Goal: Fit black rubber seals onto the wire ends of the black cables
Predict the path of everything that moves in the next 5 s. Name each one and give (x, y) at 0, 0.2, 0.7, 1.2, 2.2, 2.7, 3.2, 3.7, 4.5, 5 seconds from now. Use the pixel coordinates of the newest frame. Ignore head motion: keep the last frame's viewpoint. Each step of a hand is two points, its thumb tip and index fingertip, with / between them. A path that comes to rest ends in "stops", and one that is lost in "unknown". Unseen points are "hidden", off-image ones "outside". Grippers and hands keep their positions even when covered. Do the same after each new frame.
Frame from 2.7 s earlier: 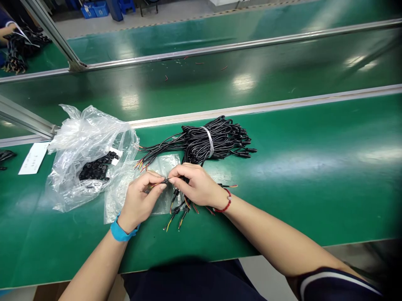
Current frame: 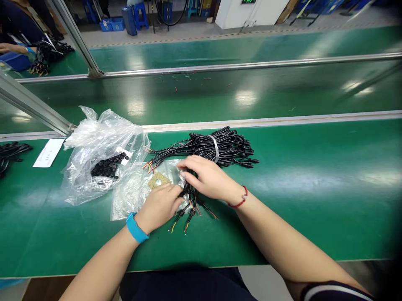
black cable with colored wire ends: hidden (159, 155) (162, 158) (166, 181) (172, 175) (175, 173) (174, 176) (174, 180) (173, 180) (178, 174)
black rubber seal: hidden hidden hidden hidden (154, 173) (159, 177) (159, 177) (160, 177) (170, 180) (168, 175)
left hand: (182, 198)/(183, 196) (184, 204)/(185, 197) (112, 169)/(115, 167) (117, 168)/(117, 165) (156, 175)/(155, 170) (160, 179)/(159, 173) (162, 179)/(160, 173) (162, 179)/(161, 173) (170, 181)/(169, 176) (169, 177)/(166, 172)
right hand: (181, 173)/(175, 171) (168, 156)/(166, 156) (166, 160)/(164, 160) (172, 181)/(168, 182) (176, 174)/(173, 176) (178, 174)/(175, 176) (178, 176)/(176, 179) (178, 180)/(177, 183) (176, 179)/(175, 183) (182, 176)/(177, 176)

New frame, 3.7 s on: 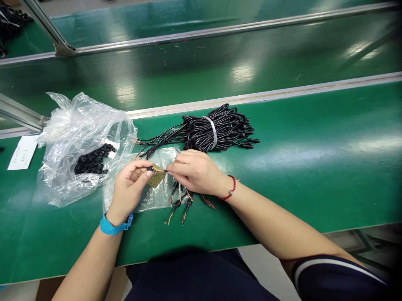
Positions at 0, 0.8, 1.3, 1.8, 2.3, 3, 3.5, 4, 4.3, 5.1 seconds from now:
black cable with colored wire ends: (167, 171) (166, 171) (170, 164) (173, 152) (173, 156) (172, 154) (176, 153) (172, 157) (173, 157) hidden
black rubber seal: (150, 169) (162, 171) (159, 166) (166, 152) (171, 158) (168, 154) (169, 154) (170, 158) (167, 158) hidden
left hand: (153, 171)/(152, 164) (162, 173)/(161, 167) (160, 168)/(157, 164) (165, 156)/(166, 153) (170, 162)/(171, 159) (165, 160)/(164, 158) (166, 159)/(166, 154) (169, 160)/(172, 159) (167, 165)/(168, 152) (141, 188)/(144, 180)
right hand: (170, 171)/(170, 173) (168, 170)/(168, 173) (174, 166)/(169, 166) (177, 152)/(177, 159) (177, 154)/(175, 161) (175, 153)/(172, 159) (176, 155)/(172, 157) (176, 155)/(176, 163) (175, 157)/(173, 162) (154, 142)/(156, 143)

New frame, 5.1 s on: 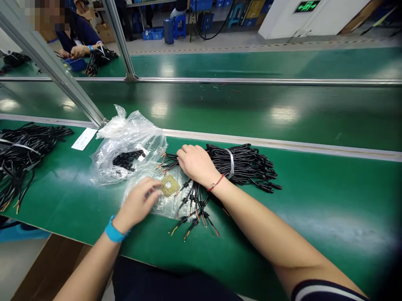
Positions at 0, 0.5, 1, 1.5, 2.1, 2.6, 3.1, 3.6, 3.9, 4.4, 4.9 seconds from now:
black cable with colored wire ends: (175, 156) (175, 177) (175, 179) (174, 179) (182, 169) (181, 176) (184, 175) stops
black rubber seal: hidden hidden (165, 194) (156, 189) hidden hidden (169, 174) (173, 174) (171, 173) (173, 172) (175, 174)
left hand: (159, 191)/(162, 186) (131, 173)/(133, 171) (161, 193)/(166, 191) (155, 192)/(160, 190) (171, 172)/(173, 170) (172, 176)/(172, 178) (172, 174)/(170, 170) (174, 175)/(173, 168) (172, 173)/(172, 165) (173, 172)/(173, 166) (176, 176)/(175, 170)
right hand: (179, 158)/(180, 160) (181, 181)/(178, 180) (181, 183)/(181, 186) (178, 181)/(180, 183) (184, 171)/(183, 173) (183, 176)/(180, 172) (185, 175)/(183, 181) stops

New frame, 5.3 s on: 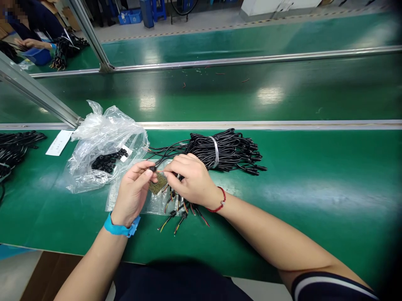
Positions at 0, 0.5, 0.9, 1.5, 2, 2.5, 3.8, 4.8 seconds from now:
black cable with colored wire ends: (166, 173) (166, 173) (165, 174) (165, 169) (169, 169) (172, 170) stops
black rubber seal: (153, 169) (155, 172) (160, 173) (157, 168) (163, 169) (166, 170) (170, 171) (171, 171)
left hand: (153, 171)/(154, 164) (155, 173)/(156, 166) (161, 175)/(161, 169) (159, 170)/(159, 165) (166, 172)/(163, 168) (169, 173)/(166, 169) (170, 174)/(169, 171) (169, 174)/(168, 174)
right hand: (167, 170)/(167, 178) (169, 171)/(167, 178) (167, 171)/(168, 178) (171, 167)/(168, 170) (174, 168)/(173, 174) (176, 169)/(178, 176) (175, 169)/(175, 175) (175, 169)/(172, 173)

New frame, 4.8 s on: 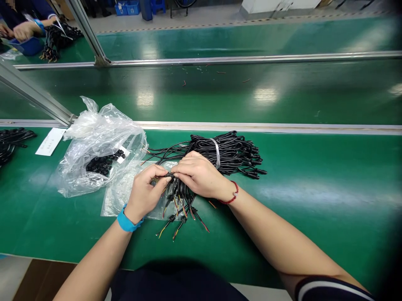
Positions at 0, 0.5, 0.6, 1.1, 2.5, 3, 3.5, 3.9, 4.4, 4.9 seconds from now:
left hand: (169, 178)/(167, 178) (171, 177)/(171, 175) (168, 178)/(165, 167) (175, 179)/(175, 182) (128, 170)/(131, 171) (116, 161)/(116, 159) (119, 160)/(121, 157) (114, 160)/(118, 158) (143, 175)/(144, 166) (152, 177)/(153, 167)
right hand: (174, 173)/(171, 177) (174, 172)/(173, 178) (174, 172)/(173, 176) (188, 173)/(181, 178) (163, 181)/(166, 182) (165, 177)/(166, 179) (165, 181)/(167, 183) (168, 181)/(167, 183) (171, 172)/(169, 175) (171, 174)/(170, 178)

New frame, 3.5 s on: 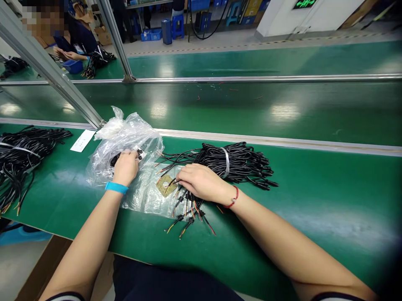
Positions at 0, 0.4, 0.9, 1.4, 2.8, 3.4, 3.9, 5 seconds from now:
black cable with colored wire ends: (175, 180) (175, 174) (178, 172) (179, 174) (184, 171) (184, 169) (185, 172) (187, 169)
black rubber seal: hidden hidden (160, 169) (165, 171) hidden (178, 170) (183, 173) (181, 169)
left hand: (138, 160)/(138, 157) (133, 159)/(136, 158) (160, 171)/(161, 164) (168, 175)/(168, 167) (181, 175)/(186, 172) (177, 174)/(177, 168) (182, 176)/(183, 175) (180, 173)/(180, 170)
right hand: (178, 181)/(179, 183) (180, 181)/(179, 184) (185, 171)/(182, 175) (184, 174)/(183, 177) (186, 172)/(185, 177) (186, 170)/(184, 174) (187, 172)/(185, 177) (186, 171)/(183, 172)

